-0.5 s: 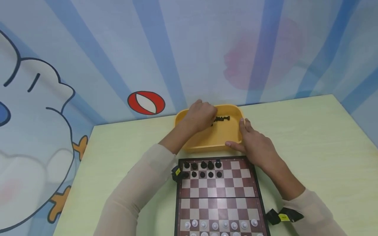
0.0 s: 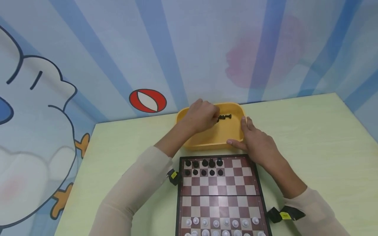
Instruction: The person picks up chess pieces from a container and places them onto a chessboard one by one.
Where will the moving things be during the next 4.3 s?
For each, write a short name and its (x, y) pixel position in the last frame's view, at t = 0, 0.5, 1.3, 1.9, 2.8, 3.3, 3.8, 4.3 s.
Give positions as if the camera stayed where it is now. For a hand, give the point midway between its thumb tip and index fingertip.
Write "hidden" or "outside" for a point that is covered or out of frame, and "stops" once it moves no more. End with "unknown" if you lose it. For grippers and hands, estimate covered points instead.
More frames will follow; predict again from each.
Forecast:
black chess pawn: hidden (219, 122) (226, 141) (227, 153) (230, 173) stops
left hand: (210, 118) (216, 120) (223, 136) (228, 152) (229, 165) stops

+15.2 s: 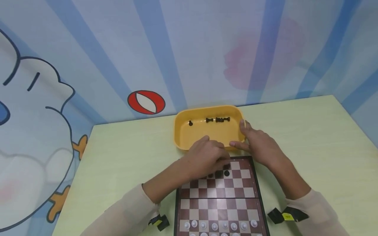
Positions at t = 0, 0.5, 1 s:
left hand: (225, 158) (211, 137) unknown

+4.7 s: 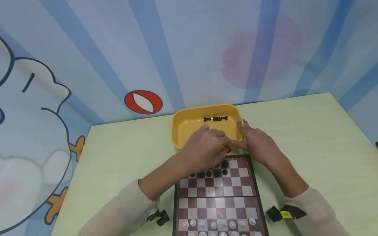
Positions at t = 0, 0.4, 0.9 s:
black chess pawn: (229, 149) (235, 162) hidden
left hand: (227, 145) (232, 157) unknown

